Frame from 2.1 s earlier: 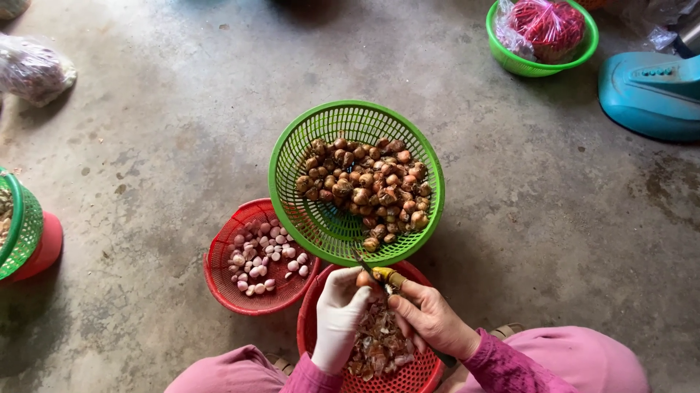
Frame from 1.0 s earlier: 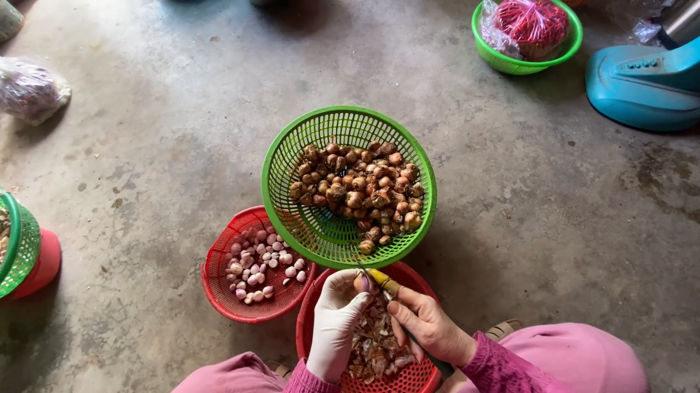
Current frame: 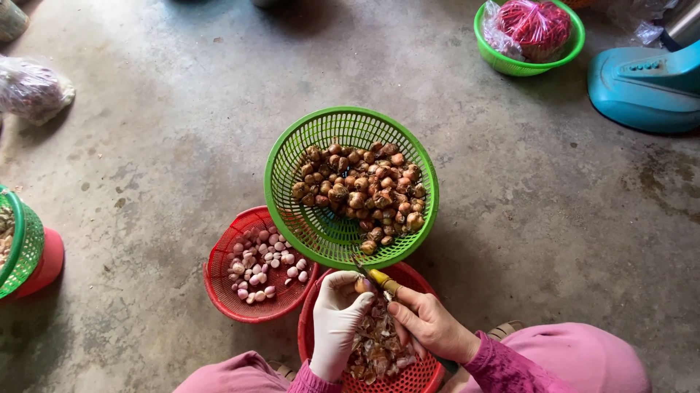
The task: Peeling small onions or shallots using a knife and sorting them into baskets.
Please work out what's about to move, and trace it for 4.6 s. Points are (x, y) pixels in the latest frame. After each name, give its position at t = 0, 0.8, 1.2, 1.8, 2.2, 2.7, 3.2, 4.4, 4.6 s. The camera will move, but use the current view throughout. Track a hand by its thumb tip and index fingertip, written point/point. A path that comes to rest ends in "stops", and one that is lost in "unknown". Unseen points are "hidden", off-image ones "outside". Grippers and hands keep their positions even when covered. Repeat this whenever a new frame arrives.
right hand: (393, 306)/(375, 279) (390, 310)/(373, 278) (395, 303)/(378, 276) (395, 302)/(379, 277) (391, 312)/(375, 279) (391, 308)/(376, 279) (397, 297)/(384, 268) (390, 309)/(373, 282) (394, 301)/(378, 272)

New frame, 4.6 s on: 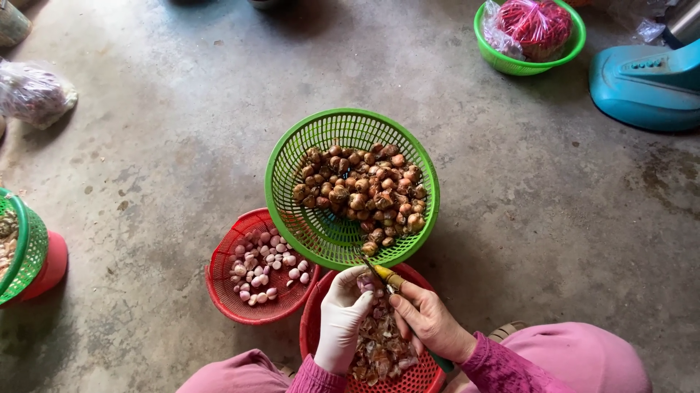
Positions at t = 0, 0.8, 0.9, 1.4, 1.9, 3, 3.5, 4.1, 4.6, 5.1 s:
green-handled knife: (405, 314) (407, 316) (399, 309) (411, 309) (403, 350) (397, 351) (396, 351) (399, 353) (395, 352) (413, 369)
purple shallot: (366, 284) (367, 281) (368, 282) (366, 290) (370, 313) (370, 318) (366, 327) (372, 333) (371, 321) (355, 307)
left hand: (372, 296)/(364, 268) (372, 291)/(364, 269) (372, 293)/(365, 267) (370, 298)/(368, 274) (377, 325)/(369, 300) (373, 329)/(364, 309) (369, 335)/(364, 317) (374, 343)/(372, 320) (376, 336)/(367, 314) (354, 316)/(351, 303)
right hand: (394, 299)/(378, 271) (393, 300)/(377, 271) (390, 303)/(376, 271) (395, 293)/(382, 264) (400, 332)/(383, 294) (392, 359)/(383, 328) (393, 354)/(385, 322) (392, 352)/(385, 323) (394, 357)/(382, 320) (404, 342)/(394, 313)

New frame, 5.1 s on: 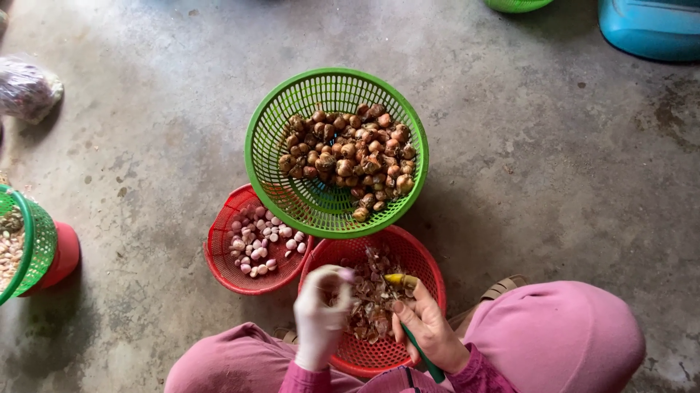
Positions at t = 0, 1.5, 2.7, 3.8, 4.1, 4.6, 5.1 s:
green-handled knife: (407, 331) (388, 307) (401, 326) (396, 330) (390, 329) (393, 322) (397, 337)
pale pink shallot: hidden (366, 296) (385, 299) (363, 295) (362, 296) (367, 303) (361, 297)
left hand: (346, 284)/(341, 271) (366, 300)/(363, 280) (343, 305)/(343, 287) (355, 303)/(356, 286) (360, 303)/(356, 288) (369, 314)/(364, 298) (360, 313)/(351, 290)
right hand: (397, 306)/(388, 279) (382, 315)/(376, 286) (404, 310)/(381, 305) (386, 324)/(378, 288) (384, 329)/(373, 298) (388, 323)/(380, 297) (388, 326)/(374, 298)

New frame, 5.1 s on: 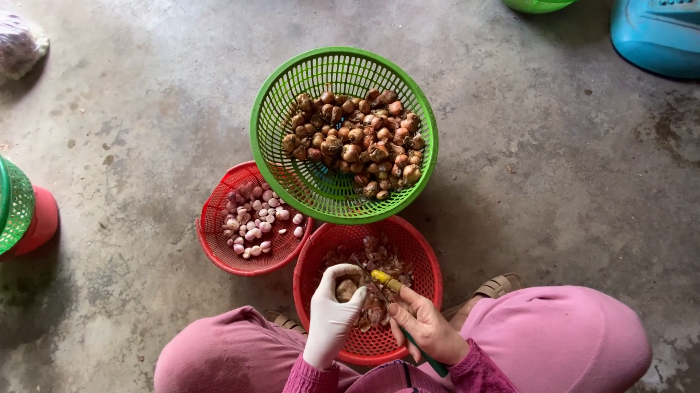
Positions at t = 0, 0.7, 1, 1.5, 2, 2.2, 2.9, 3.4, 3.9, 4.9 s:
green-handled knife: (400, 320) (405, 318) (402, 311) (411, 316) (398, 322) (394, 314) (410, 308) (396, 318) (398, 317) (404, 313)
left hand: (365, 295)/(357, 272) (370, 291)/(366, 269) (367, 287)/(368, 268) (361, 283)/(363, 265) (370, 286)/(366, 272) (369, 294)/(365, 276) (363, 286)/(368, 269) (366, 285)/(372, 272) (368, 286)/(370, 273) (368, 290)/(367, 265)
right hand: (393, 308)/(379, 282) (403, 300)/(385, 275) (403, 299)/(389, 299) (403, 294)/(394, 274) (394, 309)/(378, 285) (393, 310)/(382, 279) (407, 291)/(395, 267) (394, 308)/(380, 277) (393, 305)/(381, 273) (402, 298)/(384, 276)

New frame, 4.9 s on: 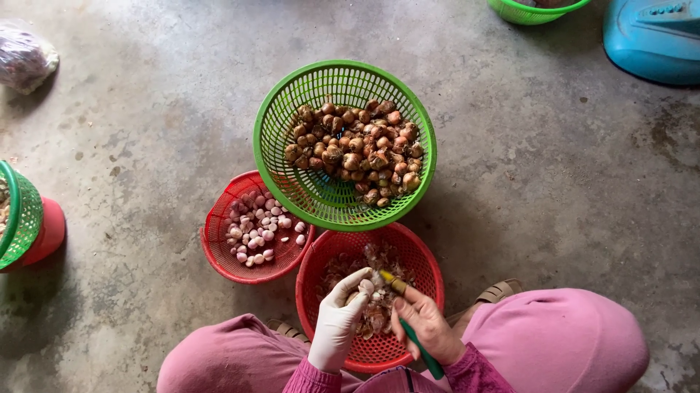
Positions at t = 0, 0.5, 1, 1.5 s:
green-handled knife: (402, 318) (400, 321) (406, 351) (401, 334)
pale pink shallot: (366, 287) (374, 291) (387, 308) (371, 307)
brown unpeeled shallot: hidden (356, 301) (366, 317) (353, 319)
left hand: (367, 295)/(366, 270) (372, 300)/(371, 281) (382, 321)/(381, 299) (370, 322)/(366, 300)
right hand: (400, 302)/(383, 281) (398, 315)/(382, 290) (403, 345)/(392, 302) (395, 336)/(381, 307)

